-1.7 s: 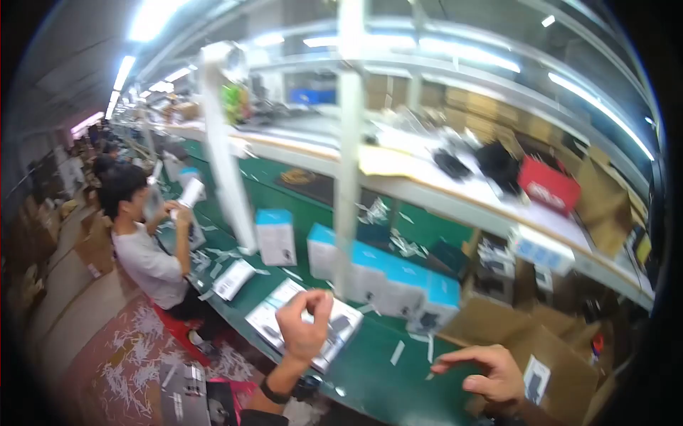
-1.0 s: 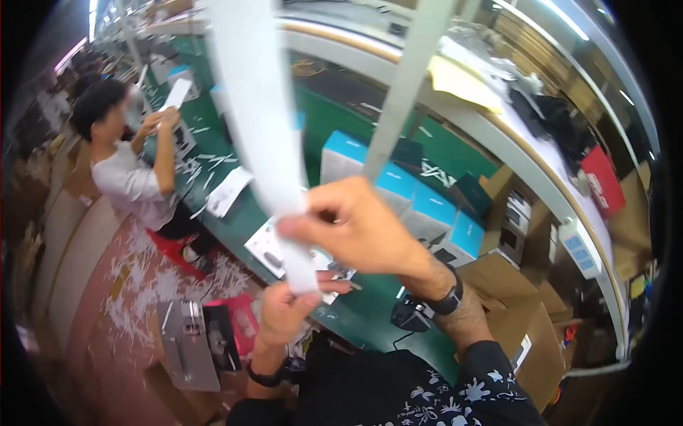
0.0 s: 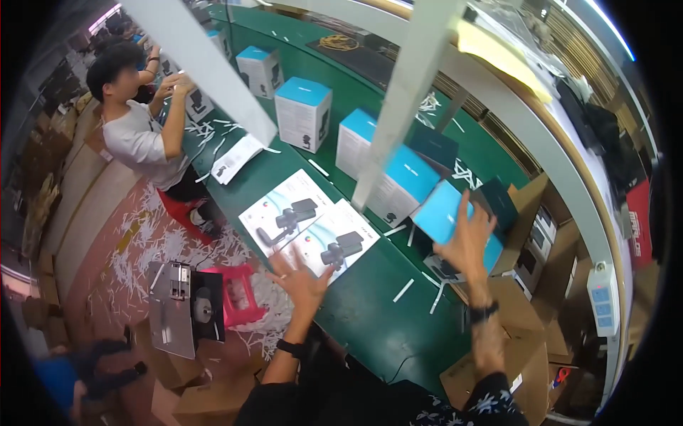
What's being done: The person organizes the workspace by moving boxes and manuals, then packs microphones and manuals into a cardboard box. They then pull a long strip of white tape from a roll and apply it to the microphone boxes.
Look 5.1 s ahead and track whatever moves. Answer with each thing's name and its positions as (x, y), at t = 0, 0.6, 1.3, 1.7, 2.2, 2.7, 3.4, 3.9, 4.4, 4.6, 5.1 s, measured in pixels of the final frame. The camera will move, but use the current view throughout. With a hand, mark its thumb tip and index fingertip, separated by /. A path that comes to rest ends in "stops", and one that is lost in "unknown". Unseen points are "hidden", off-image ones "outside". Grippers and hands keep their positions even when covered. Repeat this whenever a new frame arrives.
white and blue microphone box: (442, 216) (266, 213) (267, 197) (272, 200) (272, 199) (283, 194) (280, 191) (292, 175) (308, 154) stops
white and blue microphone box: (401, 187) (401, 187) (401, 187) (414, 199) (311, 253) (327, 244) stops
white and blue microphone box: (357, 144) (357, 144) (357, 144) (357, 144) (357, 144) (381, 160) (410, 275) (268, 199) (282, 212) (263, 219) (265, 182)
white and blue microphone box: (302, 112) (302, 112) (302, 112) (302, 112) (302, 112) (302, 112) (302, 112) (302, 112) (302, 112) (302, 112) (401, 149)
left hand: (329, 269)/(288, 245) (217, 242)/(221, 234) (240, 224)/(248, 219) (245, 226)/(253, 217) (242, 227)/(254, 222) (232, 241)/(234, 229) (243, 234)/(259, 223) (196, 227)/(221, 212) (208, 245)/(224, 227) (200, 241)/(216, 225) (205, 221)/(208, 210)
right hand: (441, 246)/(469, 193) (262, 296)/(275, 249) (396, 206)/(438, 169) (414, 230)/(449, 189) (289, 316)/(289, 291) (396, 180)/(409, 140) (419, 354)/(498, 318) (228, 287)/(208, 254) (362, 135)/(386, 103) (319, 144)/(337, 99) (386, 164)/(403, 136)

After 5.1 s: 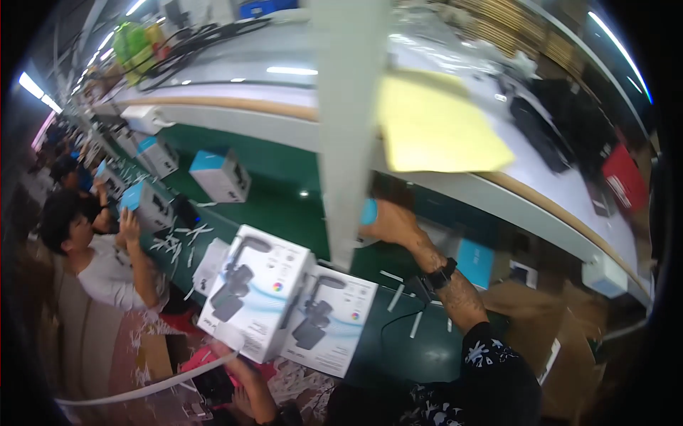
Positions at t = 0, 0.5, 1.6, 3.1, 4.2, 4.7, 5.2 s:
white and blue microphone box: (256, 291) (242, 296) stops
white and blue microphone box: (368, 222) (469, 352) (319, 334) (346, 333) stops
white and blue microphone box: (473, 263) (473, 263) (473, 263) (413, 334) (347, 394) (228, 288) (214, 287)
left hand: (220, 345)/(216, 331) (439, 385)/(410, 314) (291, 379)/(253, 356) (391, 343)/(365, 321) outside/(273, 349) (163, 290)/(180, 269) (196, 373)/(201, 360)
right hand: (358, 232)/(363, 196) (475, 370)/(493, 305) (334, 388)/(351, 338) (442, 336)/(446, 326) (386, 425)/(413, 337) (397, 314)/(400, 270) (419, 230)/(425, 187)

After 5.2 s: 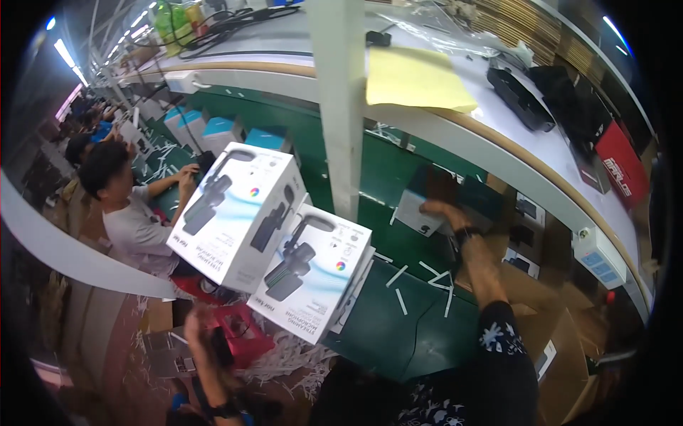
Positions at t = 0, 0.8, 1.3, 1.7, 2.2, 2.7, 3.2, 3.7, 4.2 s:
long white tape strip: (69, 256) (69, 256) (69, 256) (69, 256) (197, 232) (203, 253) (265, 254) (288, 240) (223, 249)
white and blue microphone box: (425, 200) (310, 261) (292, 255) (303, 253) stops
white and blue microphone box: (478, 204) (478, 204) (457, 215) (442, 216) (404, 323) (399, 317) stops
left hand: (189, 321)/(196, 310) (216, 326)/(197, 297) (317, 318)/(261, 305) (221, 293)/(188, 286) (278, 392)/(281, 364) (325, 425)/(339, 398) outside outside/(321, 425) (299, 422)/(305, 399)
right hand: (418, 208)/(427, 167) (281, 371)/(261, 351) (442, 261)/(439, 247) (454, 231)/(451, 187) (411, 311)/(405, 297) (343, 415)/(332, 403) (283, 393)/(290, 394) (289, 336)/(296, 339) outside

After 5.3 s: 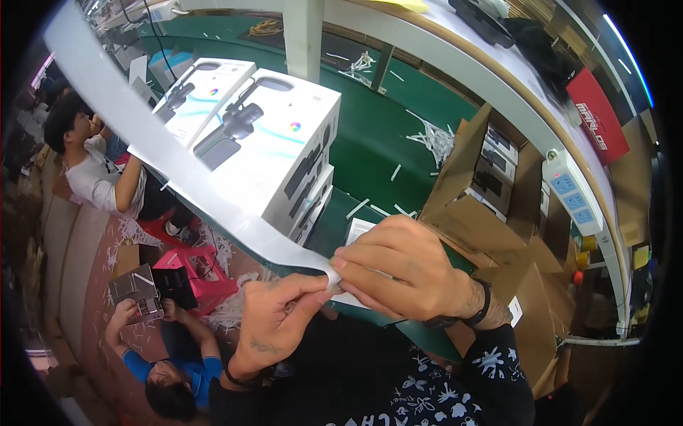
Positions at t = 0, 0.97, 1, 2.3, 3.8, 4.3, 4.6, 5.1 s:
long white tape strip: (171, 160) (231, 132) (228, 134) (183, 182) (148, 145) (189, 147) (156, 162) (147, 161)
white and blue microphone box: (359, 250) (359, 250) (359, 250) (364, 269) (372, 256) (379, 273) stops
left hand: (325, 290)/(330, 285) (333, 282)/(332, 278) (334, 282)/(332, 278) (293, 287)/(291, 275) (281, 297)/(286, 282) (277, 307)/(284, 306) (274, 319)/(269, 306) (265, 307)/(270, 296)
right hand: (352, 279)/(346, 266) (369, 276)/(364, 259) (368, 277)/(363, 260) (388, 228)/(388, 227) (384, 238)/(400, 244) (311, 276)/(301, 251) (271, 291)/(254, 238) (276, 292)/(260, 282)

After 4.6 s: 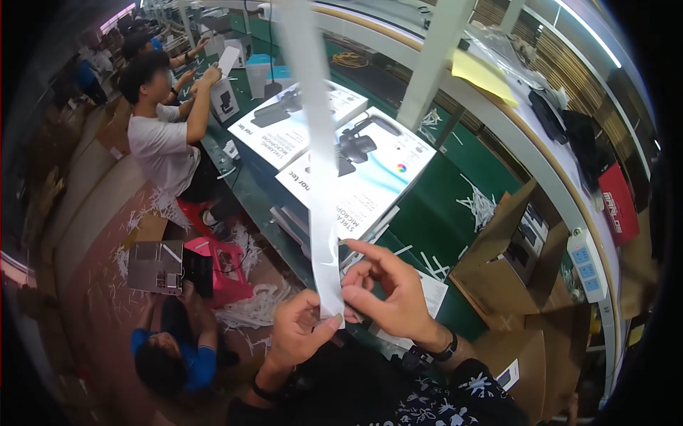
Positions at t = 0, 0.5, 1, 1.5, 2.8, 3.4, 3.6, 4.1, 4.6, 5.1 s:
long white tape strip: (321, 154) (316, 149) (281, 136) (262, 158) hidden (213, 90) (220, 105) (212, 162) (225, 154) (213, 104)
white and blue microphone box: (422, 304) (422, 304) (422, 304) (422, 304) (400, 306) (411, 314) (404, 312) (408, 309) (463, 336) (457, 339)
left hand: (336, 322)/(336, 309) (332, 309)/(337, 301) (338, 324)/(345, 316) (326, 320)/(329, 314) (306, 277)/(303, 264) (316, 305)/(315, 305) (311, 305)/(312, 305) (296, 291)/(295, 284) (299, 281)/(299, 279) (321, 307)/(322, 304)
right hand: (346, 295)/(346, 247) (351, 297)/(348, 284) (372, 318)/(359, 300) (438, 277)/(439, 266) (409, 272)/(409, 275) (409, 276)/(415, 283) (411, 280)/(419, 286) (377, 302)/(427, 291) (427, 318)/(464, 305) (418, 196)/(426, 162)

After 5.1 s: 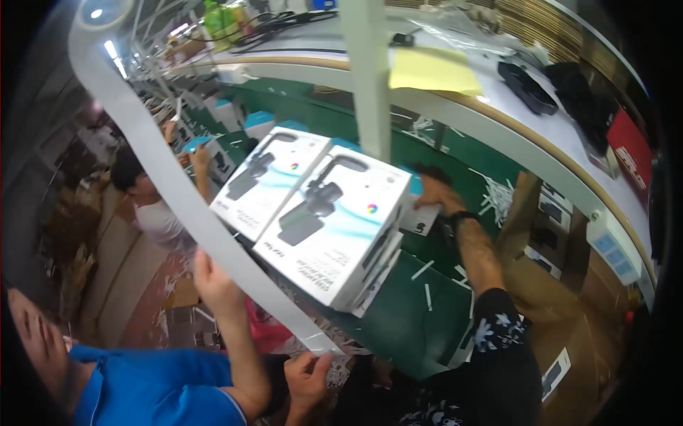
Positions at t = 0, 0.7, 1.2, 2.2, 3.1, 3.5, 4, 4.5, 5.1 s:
long white tape strip: (181, 197) (251, 210) (214, 204) (210, 231) (217, 189) (238, 176) (246, 195) (235, 192) (225, 180)
white and blue microphone box: (419, 208) (418, 332) (415, 386) (420, 329) (417, 331) (414, 336) (422, 313) (404, 360) (404, 360)
left hand: (327, 354)/(329, 351) (359, 363)/(366, 348) (363, 362)/(366, 356) (330, 362)/(329, 362) (342, 350)/(342, 341) (349, 345)/(351, 337) (336, 349)/(343, 335) (326, 351)/(334, 337) (333, 362)/(334, 355)
right hand: (417, 212)/(416, 174) (433, 306)/(430, 294) (387, 356)/(362, 347) (447, 285)/(449, 286) (433, 296)/(436, 299) (408, 321)/(411, 299) (431, 330)/(439, 350) (335, 350)/(320, 337) (359, 353)/(329, 344)

